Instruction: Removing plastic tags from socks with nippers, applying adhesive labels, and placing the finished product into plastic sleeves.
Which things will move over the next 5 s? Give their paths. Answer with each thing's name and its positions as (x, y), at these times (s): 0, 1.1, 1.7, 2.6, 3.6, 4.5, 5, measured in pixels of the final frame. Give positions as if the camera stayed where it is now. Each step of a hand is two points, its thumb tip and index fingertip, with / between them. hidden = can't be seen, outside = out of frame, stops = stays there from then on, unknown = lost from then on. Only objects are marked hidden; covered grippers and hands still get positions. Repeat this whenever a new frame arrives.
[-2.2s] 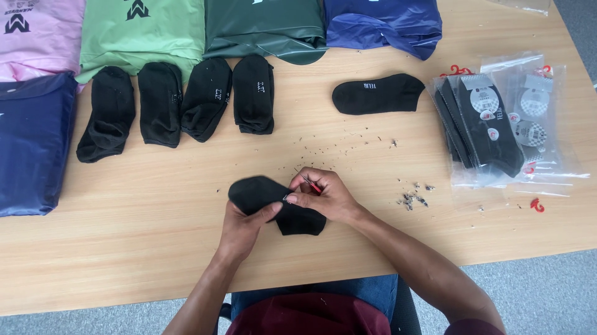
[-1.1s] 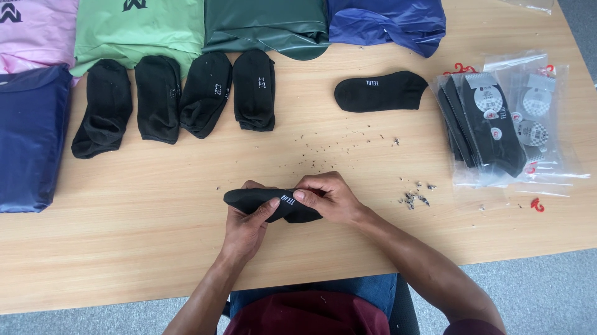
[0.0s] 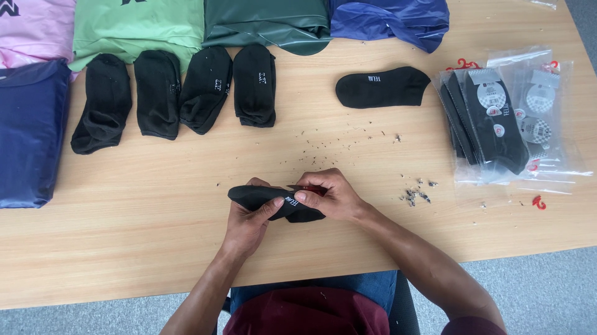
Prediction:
black ankle sock with white logo: (274, 199) (268, 196) (261, 197) (257, 200) (260, 205) (265, 203) (269, 202)
left hand: (281, 199)/(273, 197) (272, 195)/(268, 190) (276, 202)/(272, 189) (270, 197)/(261, 190) (275, 200)/(261, 202) (284, 199)/(273, 197) (287, 200)/(278, 196)

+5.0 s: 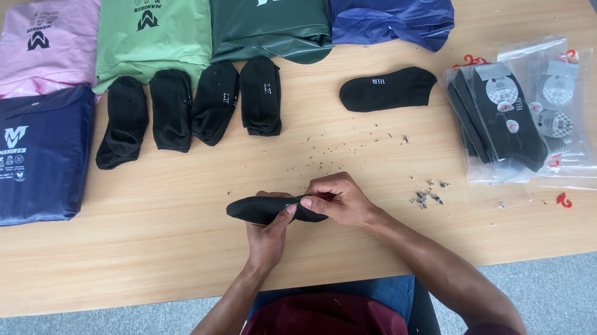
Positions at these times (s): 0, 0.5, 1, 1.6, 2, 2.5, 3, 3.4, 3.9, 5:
black ankle sock with white logo: (276, 207) (276, 207) (277, 206) (282, 187) (264, 196) (271, 218) (277, 211) stops
red thread nippers: (319, 195) (319, 195) (320, 194) (330, 178) (325, 186) (328, 195) (325, 196) (328, 196) (330, 197) (337, 198)
left hand: (294, 205)/(285, 201) (295, 205)/(285, 201) (297, 207)/(290, 201) (302, 204)/(299, 191) (279, 202)/(280, 179) (290, 234)/(307, 221) (288, 227)/(299, 212) (290, 227)/(295, 211) (291, 226)/(290, 209) (296, 226)/(288, 210)
right hand: (300, 200)/(309, 209) (300, 197)/(310, 209) (301, 196)/(311, 209) (312, 180)/(310, 180) (306, 199)/(305, 182) (313, 205)/(313, 188) (314, 201)/(309, 196) (318, 199)/(312, 195) (318, 201)/(314, 198) (320, 204)/(320, 202)

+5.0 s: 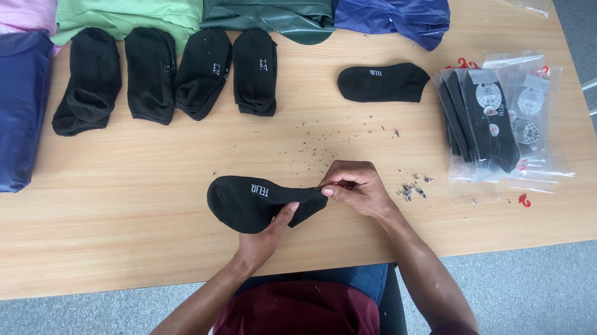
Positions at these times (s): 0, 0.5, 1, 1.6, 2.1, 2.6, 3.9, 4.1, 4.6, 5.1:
black ankle sock with white logo: (266, 199) (266, 200) (268, 201) (260, 205) (258, 208) (260, 208) stops
red thread nippers: (338, 184) (336, 186) (338, 185) (332, 186) (326, 187) (328, 189) stops
left hand: (285, 211)/(277, 195) (289, 210)/(281, 196) (294, 208)/(287, 196) (284, 204)/(274, 182) (289, 206)/(274, 190) (294, 204)/(283, 190) (294, 204)/(280, 190) (294, 206)/(276, 190) (296, 208)/(282, 194) (297, 205)/(286, 194)
right hand: (320, 189)/(319, 188) (319, 192)/(319, 190) (320, 189)/(318, 190) (312, 200)/(315, 182) (315, 196)/(311, 186) stops

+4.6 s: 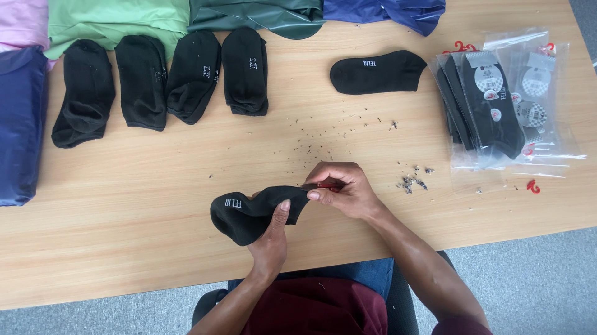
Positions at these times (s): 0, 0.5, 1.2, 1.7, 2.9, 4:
black ankle sock with white logo: (257, 208) (256, 208) (258, 206) (288, 223) (285, 230) (281, 235)
red thread nippers: (323, 187) (323, 186) (324, 181) (330, 176) (319, 184) (323, 191)
left hand: (291, 206)/(276, 192) (290, 203)/(279, 192) (285, 202)/(270, 188) (342, 292)/(341, 269) (299, 197)/(299, 190) (301, 206)/(304, 197)
right hand: (309, 195)/(307, 187) (308, 195)/(307, 190) (309, 192)/(310, 178) (313, 183)/(315, 170) (304, 192)/(302, 182) (303, 201)/(303, 195)

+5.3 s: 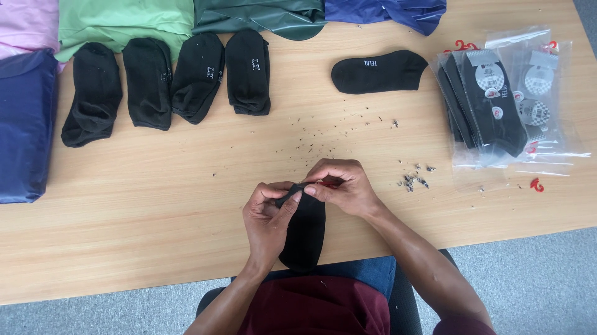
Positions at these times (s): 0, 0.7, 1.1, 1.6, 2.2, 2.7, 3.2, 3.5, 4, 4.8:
black ankle sock with white logo: (303, 226) (308, 223) (306, 219) (303, 213) (301, 209) (301, 211) (304, 213) stops
left hand: (297, 195)/(286, 199) (302, 195)/(292, 199) (302, 192)/(292, 194) (290, 183)/(281, 184) (294, 190)/(292, 190) (293, 191)/(291, 194) (297, 191)/(295, 196) (301, 191)/(300, 194) (302, 189)/(302, 190) (301, 191)/(304, 190)
right hand: (302, 190)/(303, 184) (304, 189)/(305, 181) (311, 182)/(312, 169) (309, 187)/(312, 161) (313, 187)/(312, 171) (308, 190)/(307, 175) (309, 192)/(308, 182) (308, 191)/(307, 180) (308, 186)/(309, 176) (308, 196)/(305, 183)

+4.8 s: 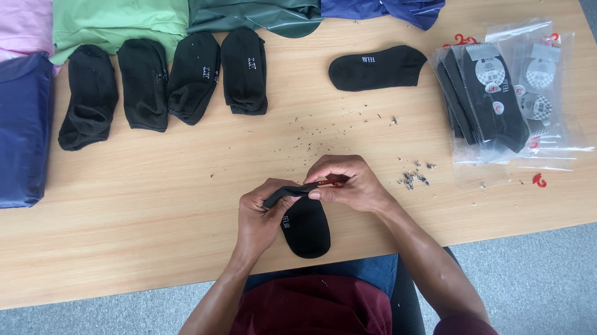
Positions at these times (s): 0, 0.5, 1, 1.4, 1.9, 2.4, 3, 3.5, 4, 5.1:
left hand: (298, 192)/(302, 191) (297, 191)/(301, 193) (298, 194)/(302, 194) (299, 194)/(303, 194) (301, 194)/(304, 196) (297, 194)/(298, 199) (301, 195)/(300, 198) (303, 193)/(303, 191) (304, 193)/(304, 192) (293, 192)/(286, 203)
right hand: (305, 197)/(302, 184) (304, 198)/(302, 184) (304, 199)/(301, 186) (304, 198)/(301, 187) (304, 198)/(302, 187) (306, 200)/(304, 185) (305, 195)/(305, 182) (309, 191)/(309, 179) (309, 191)/(310, 180) (315, 186)/(313, 177)

